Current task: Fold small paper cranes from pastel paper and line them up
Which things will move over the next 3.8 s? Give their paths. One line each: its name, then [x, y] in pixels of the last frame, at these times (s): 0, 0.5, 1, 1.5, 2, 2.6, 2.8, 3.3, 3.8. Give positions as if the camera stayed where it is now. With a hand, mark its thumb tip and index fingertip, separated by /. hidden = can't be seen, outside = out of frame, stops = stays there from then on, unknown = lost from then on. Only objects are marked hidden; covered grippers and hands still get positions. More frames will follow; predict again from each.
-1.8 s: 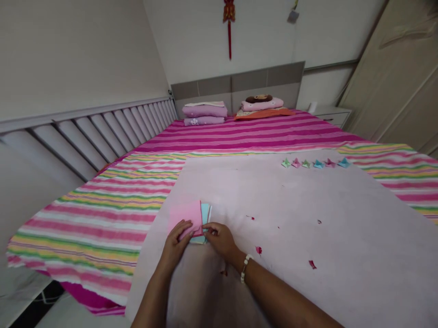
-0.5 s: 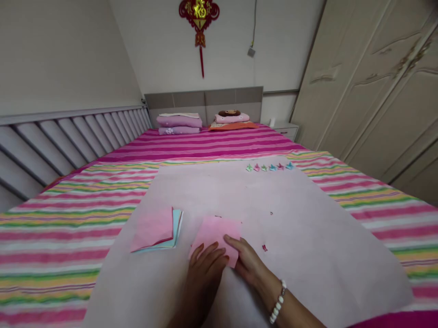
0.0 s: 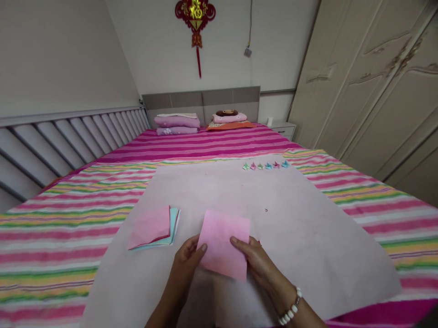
pink square paper sheet: [224, 243] [228, 243] [231, 245] [227, 239] [226, 228] [226, 236] [224, 236] [232, 224] [226, 231]
left hand: [207, 243]/[206, 234] [213, 245]/[213, 239] [212, 243]/[216, 246] [213, 249]/[213, 233] [213, 237]/[214, 229] [220, 230]/[221, 234] [212, 226]/[210, 230] [214, 231]/[214, 220] [217, 229]/[221, 236]
right hand: [232, 237]/[224, 235] [242, 234]/[234, 234] [244, 228]/[235, 230] [243, 230]/[238, 218] [241, 235]/[238, 226] [234, 229]/[232, 233] [241, 226]/[242, 231] [241, 228]/[244, 229] [240, 225]/[235, 232]

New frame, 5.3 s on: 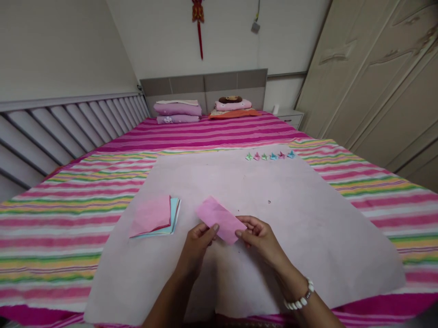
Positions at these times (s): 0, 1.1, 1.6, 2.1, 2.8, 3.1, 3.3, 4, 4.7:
pink square paper sheet: [220, 220] [221, 219] [221, 222] [229, 229] [225, 251] [224, 255] [225, 250] [231, 255] [225, 226]
left hand: [219, 225]/[219, 231] [212, 230]/[214, 218] [217, 234]/[215, 217] [215, 228]/[222, 226] [225, 234]/[231, 229] [219, 236]/[227, 234] [226, 236]/[228, 234] [229, 239]/[228, 248] [218, 223]/[218, 231]
right hand: [235, 231]/[234, 221] [242, 231]/[235, 224] [237, 225]/[237, 214] [240, 217]/[236, 223] [236, 229]/[234, 228] [244, 235]/[237, 232] [239, 228]/[233, 221] [236, 224]/[240, 228] [230, 237]/[235, 244]

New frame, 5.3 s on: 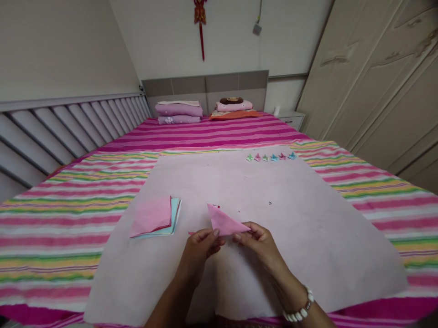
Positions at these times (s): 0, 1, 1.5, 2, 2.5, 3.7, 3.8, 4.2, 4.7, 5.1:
pink square paper sheet: [224, 223] [226, 238] [229, 234] [228, 236] [230, 238] [229, 226] [228, 228] [220, 234] [230, 238] [223, 245]
left hand: [221, 230]/[221, 235] [209, 238]/[215, 234] [209, 234]/[215, 223] [222, 232]/[220, 241] [227, 238]/[222, 252] [215, 235]/[214, 241] [216, 236]/[213, 234] [225, 235]/[216, 247] [224, 230]/[225, 228] [229, 229]/[226, 236]
right hand: [235, 236]/[235, 230] [243, 228]/[229, 229] [231, 236]/[233, 241] [229, 237]/[230, 242] [229, 233]/[233, 241] [234, 229]/[237, 240] [234, 231]/[236, 240] [226, 242]/[229, 251] [237, 230]/[239, 238] [232, 233]/[234, 242]

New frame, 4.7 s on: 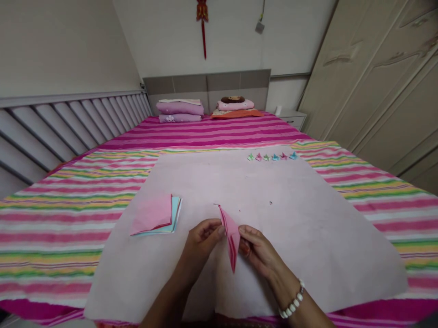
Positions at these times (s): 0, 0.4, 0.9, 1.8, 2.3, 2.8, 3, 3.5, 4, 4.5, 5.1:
pink square paper sheet: [231, 237] [224, 244] [224, 245] [235, 243] [224, 241] [224, 236] [227, 236] [225, 238] [225, 239] [228, 232] [228, 225]
left hand: [226, 229]/[226, 227] [230, 228]/[227, 235] [218, 219]/[213, 234] [228, 231]/[231, 231] [225, 237]/[226, 238] [224, 234]/[226, 228] [225, 234]/[226, 227] [215, 235]/[219, 225] [215, 235]/[223, 228] [225, 243]/[224, 225] [223, 229]/[225, 232]
right hand: [238, 229]/[240, 237] [233, 232]/[235, 241] [233, 233]/[236, 242] [235, 234]/[240, 240] [230, 229]/[231, 234] [224, 235]/[222, 225] [226, 234]/[222, 226] [234, 234]/[223, 224] [236, 235]/[225, 227] [239, 224]/[235, 223] [224, 237]/[226, 239]

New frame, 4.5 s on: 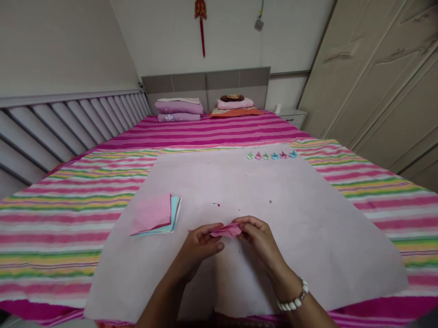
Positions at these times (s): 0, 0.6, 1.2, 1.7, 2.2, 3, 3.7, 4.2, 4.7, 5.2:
left hand: [224, 242]/[223, 224] [222, 229]/[223, 232] [228, 234]/[226, 243] [224, 219]/[222, 228] [224, 219]/[222, 229] [226, 238]/[226, 231] [220, 228]/[225, 216] [228, 237]/[231, 236] [223, 241]/[233, 237] [224, 238]/[219, 218]
right hand: [238, 223]/[234, 222] [223, 237]/[225, 238] [222, 239]/[225, 248] [221, 242]/[222, 256] [223, 249]/[222, 246] [225, 244]/[229, 250] [225, 245]/[230, 252] [226, 244]/[227, 247] [235, 239]/[234, 244] [232, 234]/[233, 242]

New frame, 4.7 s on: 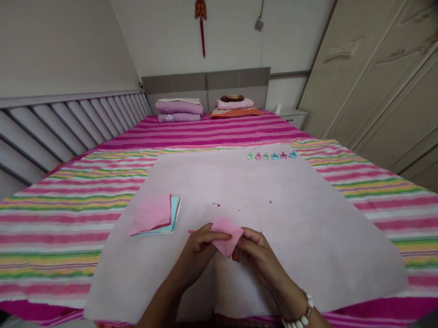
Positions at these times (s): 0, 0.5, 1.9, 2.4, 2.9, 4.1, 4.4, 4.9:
pink square paper sheet: [227, 236] [225, 235] [224, 224] [233, 244] [230, 238] [228, 249] [228, 248] [227, 245]
left hand: [223, 242]/[233, 238] [224, 239]/[219, 218] [225, 231]/[227, 234] [229, 255]/[232, 262] [219, 233]/[227, 230] [219, 242]/[226, 242] [225, 244]/[224, 244] [230, 246]/[224, 229]
right hand: [235, 240]/[234, 244] [232, 234]/[233, 243] [241, 236]/[232, 229] [235, 246]/[232, 244] [232, 236]/[234, 241] [236, 245]/[236, 241] [238, 243]/[236, 243] [229, 241]/[233, 246]

